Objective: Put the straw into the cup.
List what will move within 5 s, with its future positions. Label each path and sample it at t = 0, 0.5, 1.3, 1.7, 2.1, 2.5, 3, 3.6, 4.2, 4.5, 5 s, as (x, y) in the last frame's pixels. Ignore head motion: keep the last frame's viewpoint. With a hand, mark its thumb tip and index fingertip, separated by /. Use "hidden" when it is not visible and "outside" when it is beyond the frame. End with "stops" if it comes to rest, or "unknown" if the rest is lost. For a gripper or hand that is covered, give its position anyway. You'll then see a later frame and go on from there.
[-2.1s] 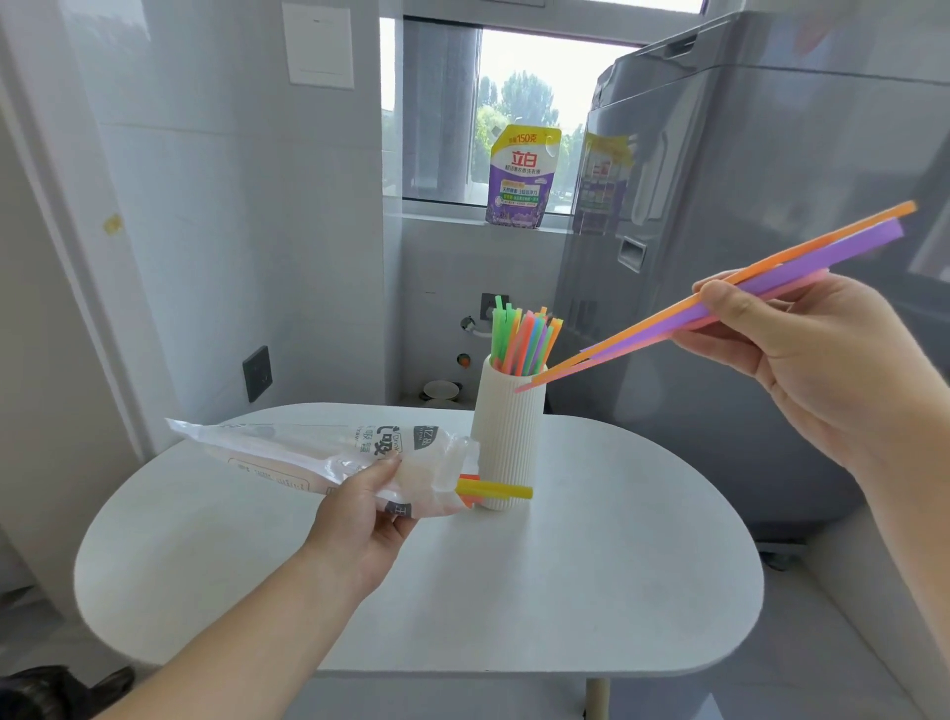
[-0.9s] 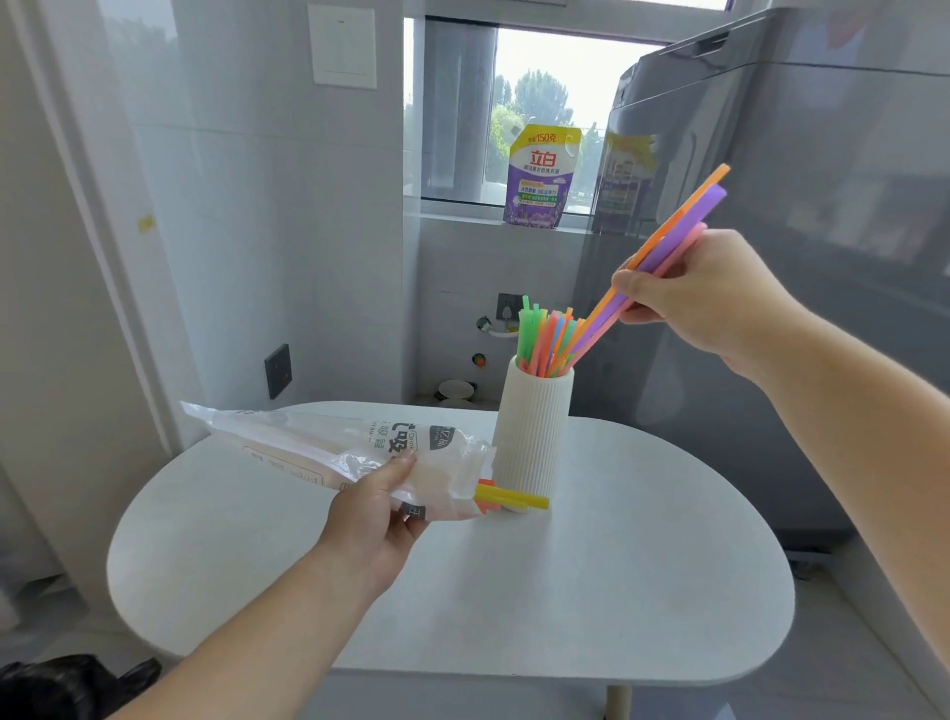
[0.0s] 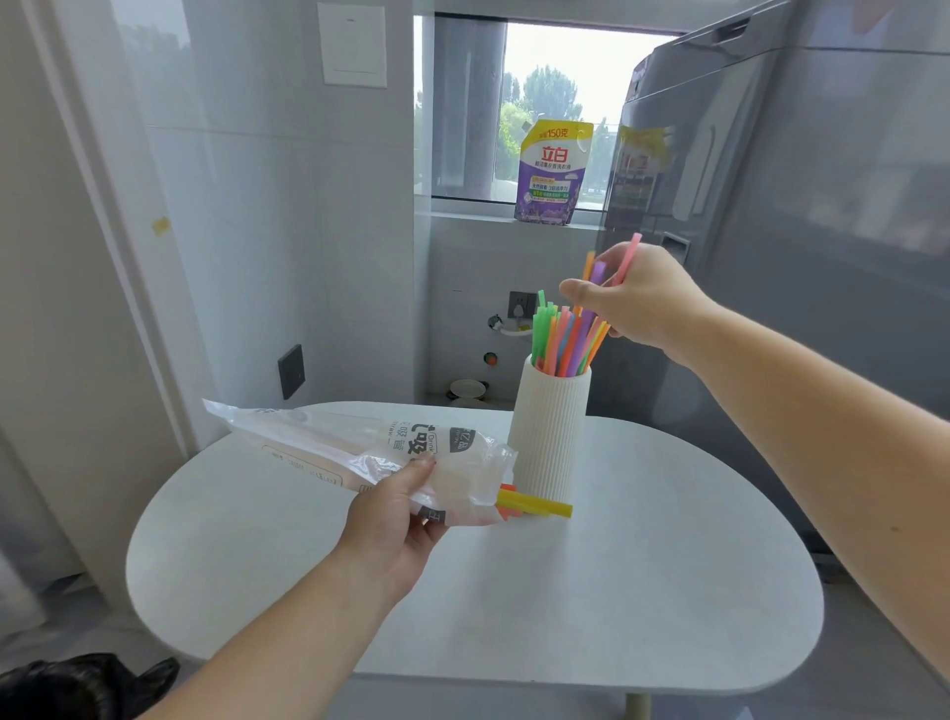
yellow straws: (527, 503) (528, 505) (529, 509) (535, 513) (523, 513) (546, 478) (568, 453) (741, 314) (760, 249) (746, 241) (655, 269)
right hand: (561, 281)/(593, 285) (564, 239)/(599, 177) (550, 295)/(578, 239) (569, 451)/(559, 479) (533, 521)/(536, 522) (606, 471)/(605, 470) (616, 431)/(587, 436) (775, 280)/(755, 291) (787, 211)/(765, 225) (777, 198)/(757, 210) (669, 224)/(662, 241)

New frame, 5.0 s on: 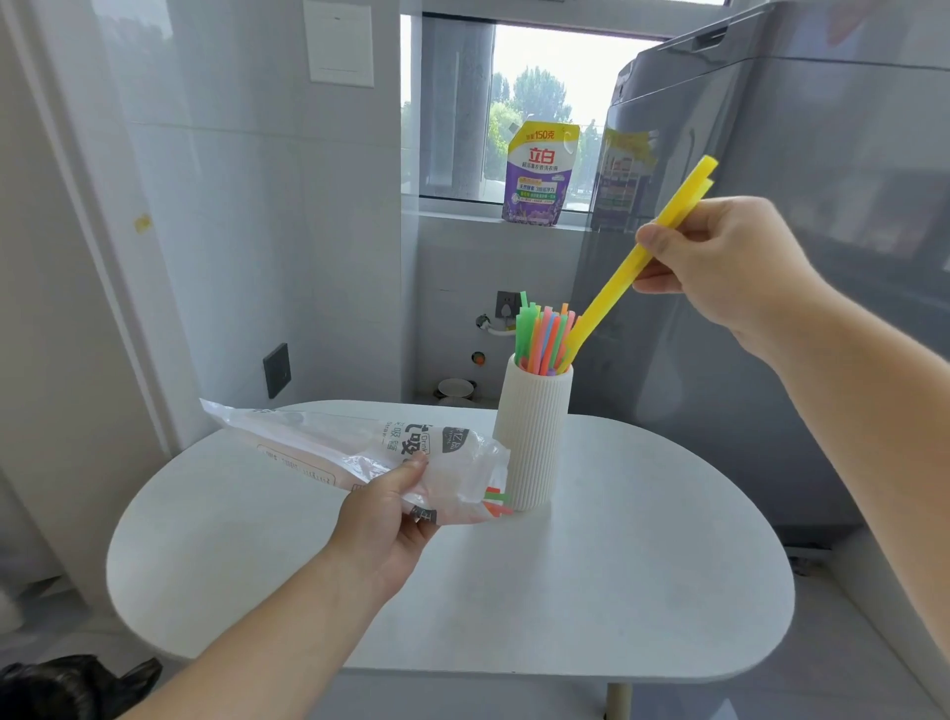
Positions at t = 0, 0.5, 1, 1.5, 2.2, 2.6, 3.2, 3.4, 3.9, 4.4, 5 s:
clear plastic straw wrapper: (371, 456) (371, 455) (372, 455) (370, 452) (373, 414) (352, 436) (361, 443) (358, 442) (363, 441) (372, 452) (379, 460)
yellow straws: (631, 270) (600, 297) (570, 345) stops
red, green and pink straws: (494, 500) (496, 501) (496, 505) (497, 506) (352, 402) (509, 502) (510, 504) (514, 497) (526, 481) (533, 467) (546, 455)
orange straws: hidden hidden hidden hidden hidden (504, 518) (506, 521) (510, 519) (518, 527) (521, 513) (531, 509)
left hand: (432, 458)/(433, 442) (433, 458)/(430, 440) (431, 460)/(433, 444) (432, 458)/(432, 442) (456, 465)/(459, 435) (426, 457)/(417, 434) (433, 460)/(429, 444) (433, 459)/(432, 445) (433, 451)/(433, 437) (446, 459)/(445, 445) (453, 462)/(457, 452)
right hand: (644, 227)/(638, 243) (605, 262)/(601, 278) (563, 272)/(598, 220) (585, 292)/(587, 263) (539, 494)/(495, 511) (525, 508)/(520, 514) (525, 515)/(523, 513) (533, 509)/(528, 510) (576, 488)/(563, 491) (576, 457)/(570, 449) (566, 442)/(541, 444)

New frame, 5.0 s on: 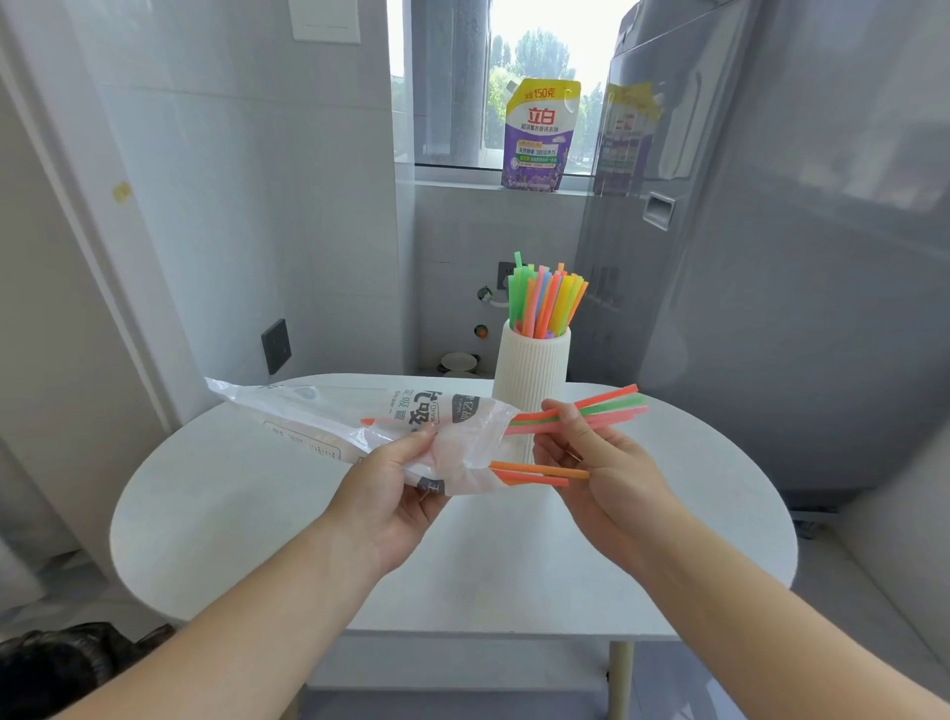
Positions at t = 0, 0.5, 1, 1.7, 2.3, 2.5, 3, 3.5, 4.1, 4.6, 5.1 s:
clear plastic straw wrapper: (371, 428) (343, 427) (355, 424) (360, 421) (360, 420) (361, 419) (361, 417) (362, 418) (363, 417) (366, 419) (371, 418)
red, green and pink straws: (542, 419) (618, 360) (751, 209) (670, 158) (656, 162) (647, 164) (634, 155) (639, 167) (620, 160) (584, 181) (577, 191)
orange straws: (527, 474) (498, 444) (498, 449) (504, 460) (506, 464) (507, 463) (508, 464) (510, 468) (511, 471) stops
left hand: (447, 428)/(451, 418) (421, 418)/(426, 407) (421, 419)/(426, 411) (422, 422)/(430, 413) (424, 423)/(426, 410) (425, 422)/(424, 408) (425, 421)/(430, 408) (426, 422)/(428, 409) stops
right hand: (562, 404)/(536, 408) (664, 330)/(642, 344) (792, 159)/(768, 185) (682, 124)/(678, 132) (674, 111)/(669, 119) (668, 112)/(663, 124) (656, 102)/(651, 118) (662, 114)/(656, 122) (641, 104)/(639, 125) (591, 141)/(597, 158) (587, 154)/(581, 164)

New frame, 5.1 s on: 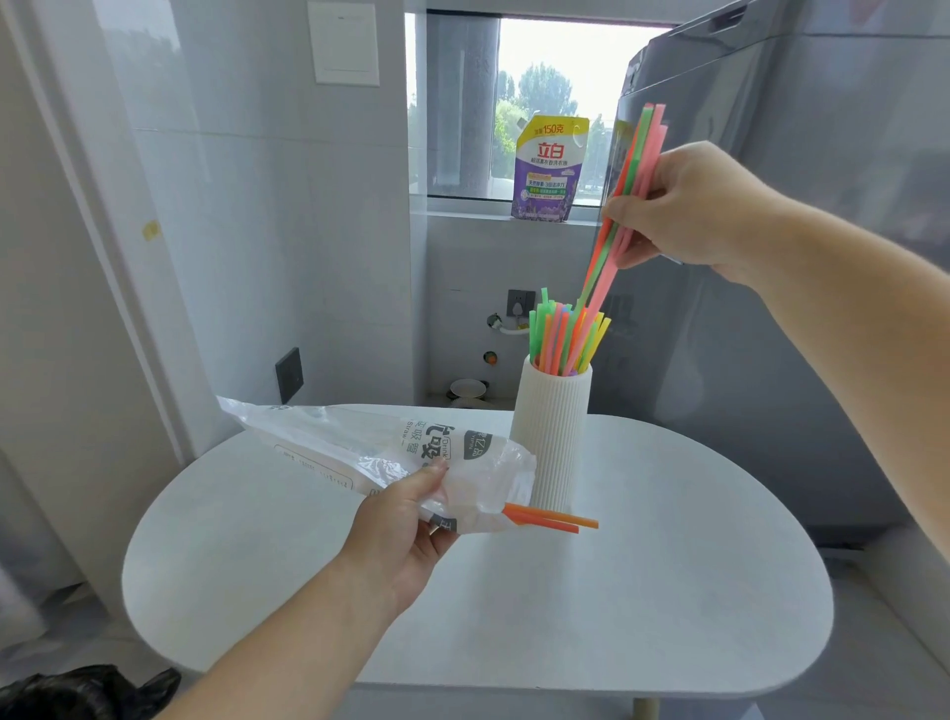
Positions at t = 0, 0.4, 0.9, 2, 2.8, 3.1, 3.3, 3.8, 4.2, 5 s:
clear plastic straw wrapper: (392, 457) (394, 458) (395, 457) (397, 457) (390, 455) (357, 432) (361, 406) (380, 394) (354, 379) (343, 402)
red, green and pink straws: (613, 242) (586, 286) (586, 300) (569, 345) stops
orange straws: (540, 518) (544, 521) (543, 522) (547, 525) (543, 524) (541, 510) (459, 472) (425, 437) (432, 458) (551, 518)
left hand: (455, 464)/(454, 447) (456, 465)/(453, 445) (457, 465)/(455, 447) (457, 465)/(455, 448) (452, 464)/(453, 446) (441, 442)/(435, 425) (474, 453)/(465, 416) (482, 438)/(499, 414) (473, 444)/(489, 420) (452, 442)/(458, 409)
right hand: (611, 199)/(605, 207) (571, 264)/(578, 280) (562, 282)/(578, 292) (527, 307)/(539, 263) (540, 295)/(550, 249) (558, 442)/(549, 474) (564, 471)/(521, 513) (572, 473)/(555, 515) (545, 490)/(526, 523) (563, 518)/(561, 521)

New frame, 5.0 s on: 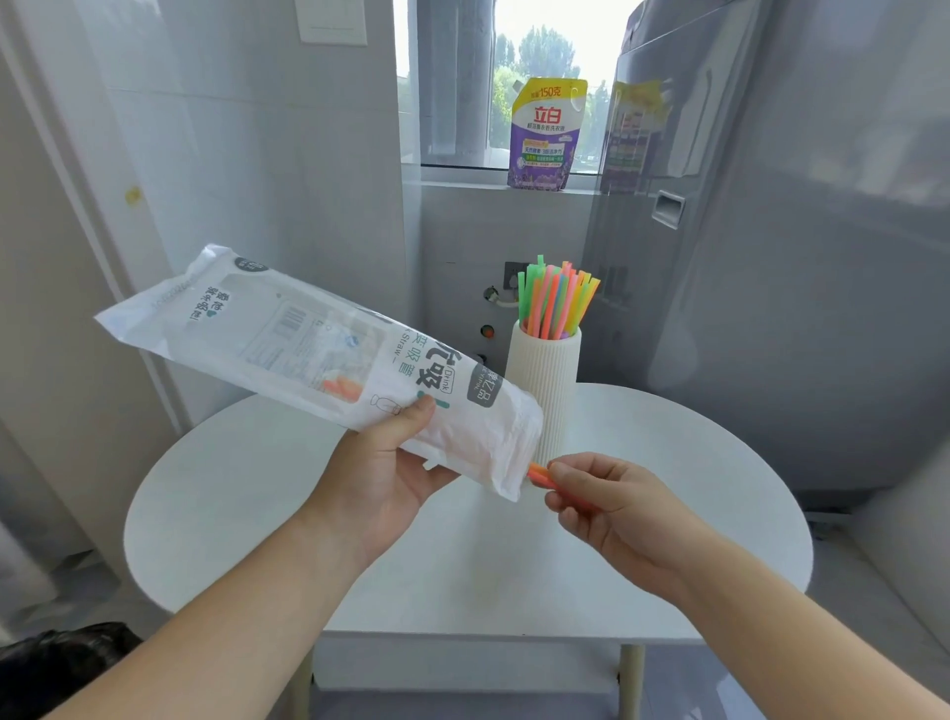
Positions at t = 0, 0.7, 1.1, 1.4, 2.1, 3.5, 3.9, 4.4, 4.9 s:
clear plastic straw wrapper: (330, 364) (386, 400) (392, 401) (394, 406) (356, 421) (386, 417) (391, 419) (396, 418) (375, 415)
orange straws: (537, 475) (557, 444) (575, 427) (580, 425) (692, 309) (573, 253) (554, 293) (549, 310) (549, 310)
left hand: (439, 402)/(446, 371) (440, 418)/(441, 400) (450, 419)/(453, 407) (455, 423)/(456, 407) (413, 413)/(413, 401) (442, 426)/(448, 415) (443, 430)/(448, 417) (445, 431)/(449, 416) (437, 439)/(446, 417)
right hand: (548, 475)/(547, 478) (593, 444)/(596, 442) (627, 410)/(630, 413) (565, 415)/(551, 414) (679, 293)/(663, 314) (538, 232)/(569, 260) (552, 190)/(551, 177) (508, 264)/(519, 246) (552, 364)/(565, 387)

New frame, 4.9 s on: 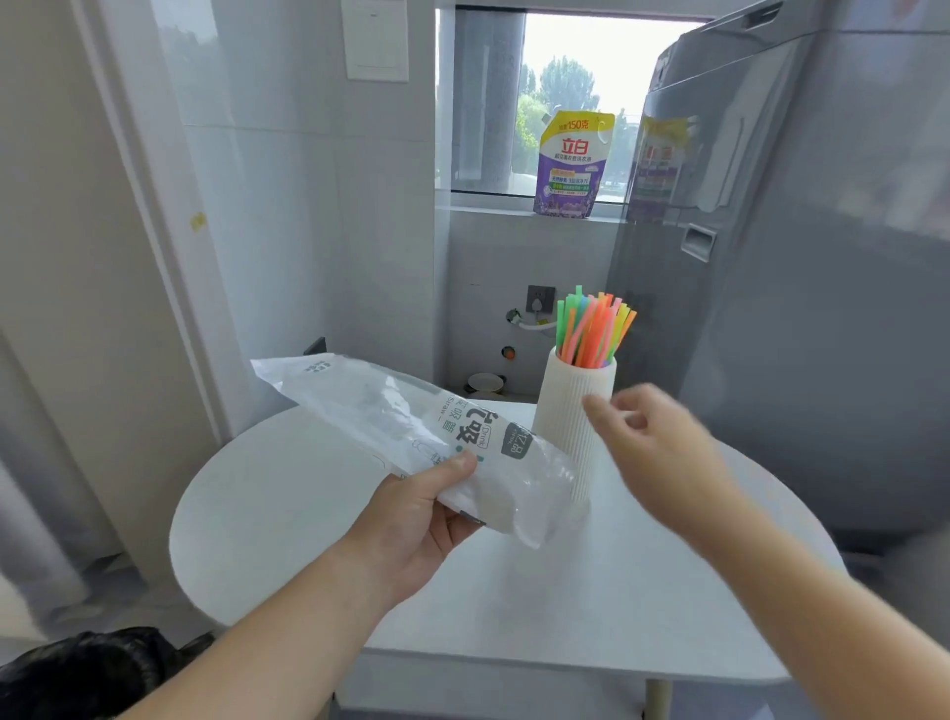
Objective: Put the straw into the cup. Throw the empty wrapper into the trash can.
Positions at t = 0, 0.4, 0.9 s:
clear plastic straw wrapper: (419, 436) (251, 580) outside
left hand: (478, 462)/(485, 440) (286, 570)/(318, 556) outside
right hand: (594, 394)/(603, 417) (406, 583)/(396, 614) (221, 715)/outside

